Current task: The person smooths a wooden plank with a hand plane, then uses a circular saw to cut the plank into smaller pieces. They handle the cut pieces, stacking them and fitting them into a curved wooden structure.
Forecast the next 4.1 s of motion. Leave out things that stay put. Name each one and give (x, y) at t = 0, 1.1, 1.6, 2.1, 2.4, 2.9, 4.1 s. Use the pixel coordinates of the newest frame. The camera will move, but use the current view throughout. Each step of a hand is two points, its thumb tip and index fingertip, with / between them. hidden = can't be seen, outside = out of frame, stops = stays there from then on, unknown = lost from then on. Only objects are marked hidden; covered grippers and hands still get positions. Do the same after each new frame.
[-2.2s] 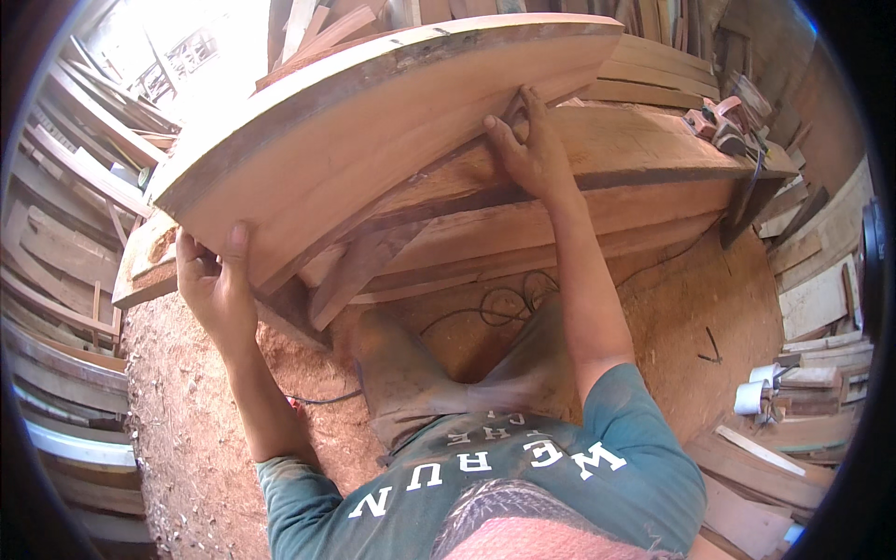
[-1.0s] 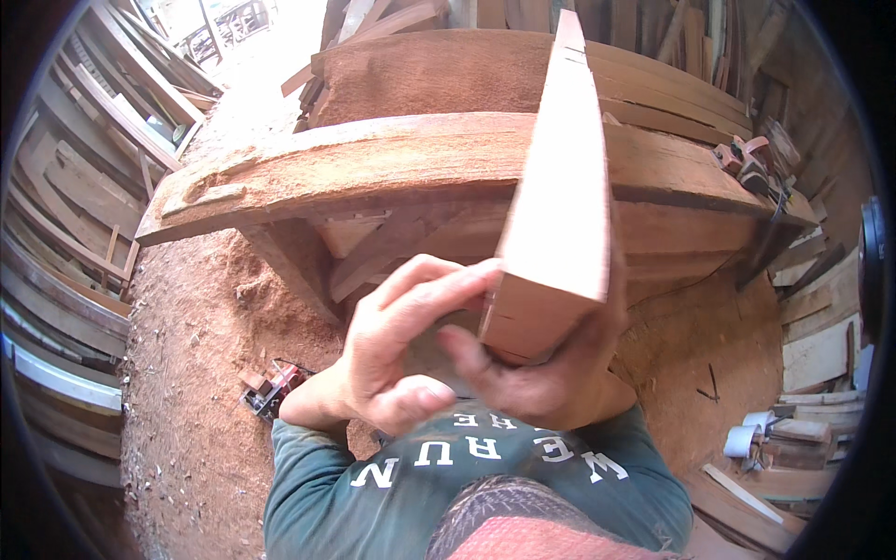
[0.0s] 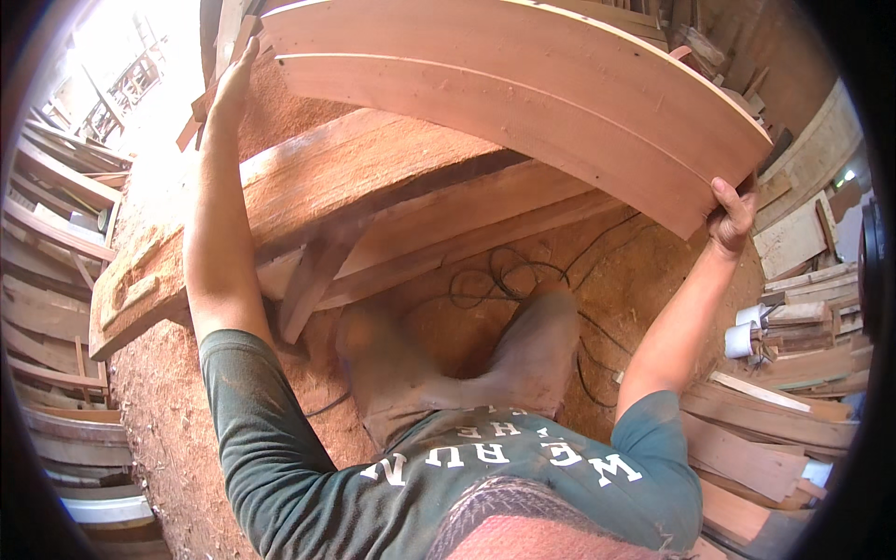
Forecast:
pair of edge-joined wooden planks: (525, 91) (427, 95) (396, 108) (273, 151) (280, 159) (286, 167) (298, 152)
left hand: (265, 47)/(256, 55) (202, 156)/(193, 125) (174, 185)/(168, 168) (105, 258)/(104, 242) (101, 259)/(96, 254) (102, 259)/(98, 253) (93, 270)/(90, 266)
right hand: (721, 179)/(731, 139) (689, 90)/(686, 80) (665, 75)/(654, 70) (515, 39)/(513, 42) (528, 39)/(522, 36) (530, 49)/(534, 34) (512, 56)/(509, 43)

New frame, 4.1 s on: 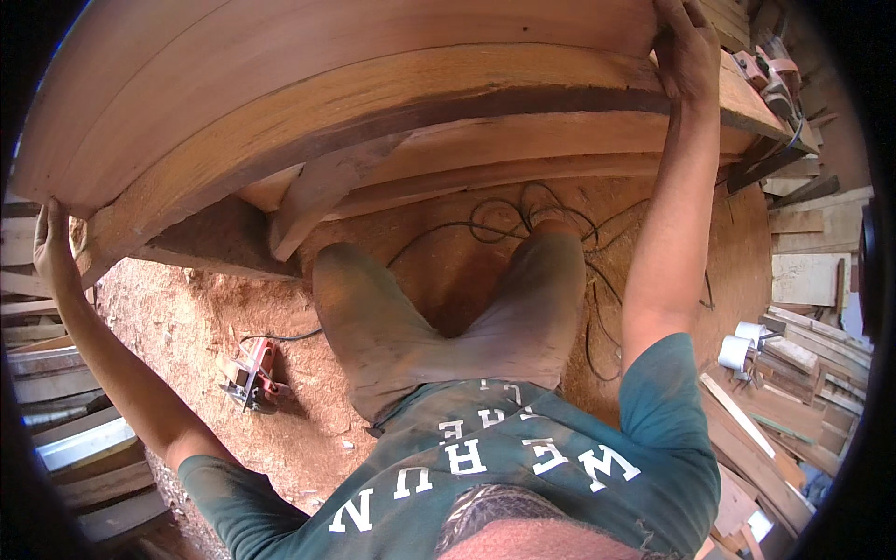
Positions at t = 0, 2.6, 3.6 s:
pair of edge-joined wooden planks: (315, 25) (309, 35) outside
right hand: outside outside (686, 57)/(682, 69)

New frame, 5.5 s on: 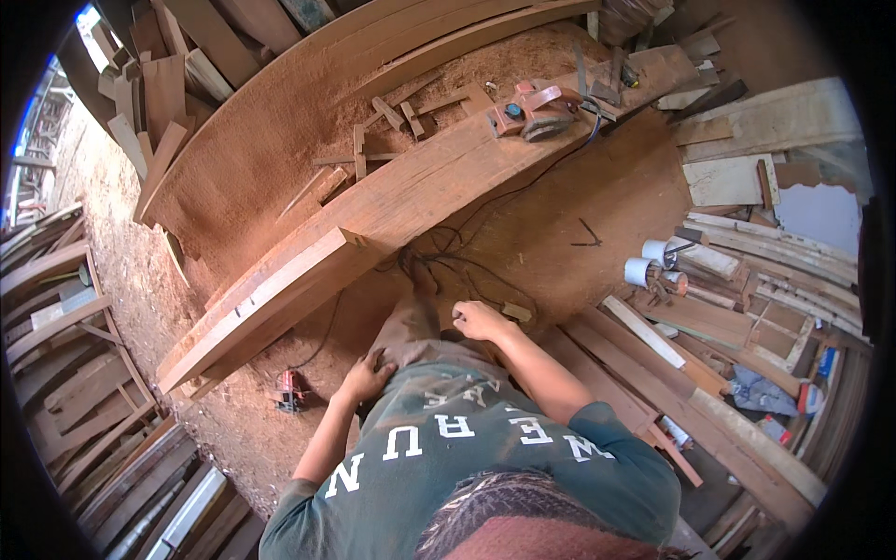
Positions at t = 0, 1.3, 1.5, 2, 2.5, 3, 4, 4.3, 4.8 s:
red electric hand planer: (533, 111) (533, 111) (533, 111) (458, 162) (461, 193) (458, 221) (466, 214) (440, 172) (446, 166)
small white wax stick: hidden hidden hidden (496, 88) (468, 124) (475, 189) (439, 182) (455, 157) (482, 113)
left hand: (394, 366)/(382, 348) (520, 194)/(500, 195) (513, 165)/(496, 173) (493, 138)/(481, 151) (443, 225)/(444, 214) (474, 251)/(465, 238) (462, 244)/(452, 234) (461, 155)/(442, 180) (384, 252)/(382, 255)
right hand: (459, 316)/(459, 314) (505, 106)/(499, 105) (495, 90)/(493, 88) (495, 93)/(493, 91) (474, 126)/(467, 126) (475, 189)/(469, 191) (437, 181)/(433, 181) (486, 133)/(480, 130) (479, 165)/(455, 148)

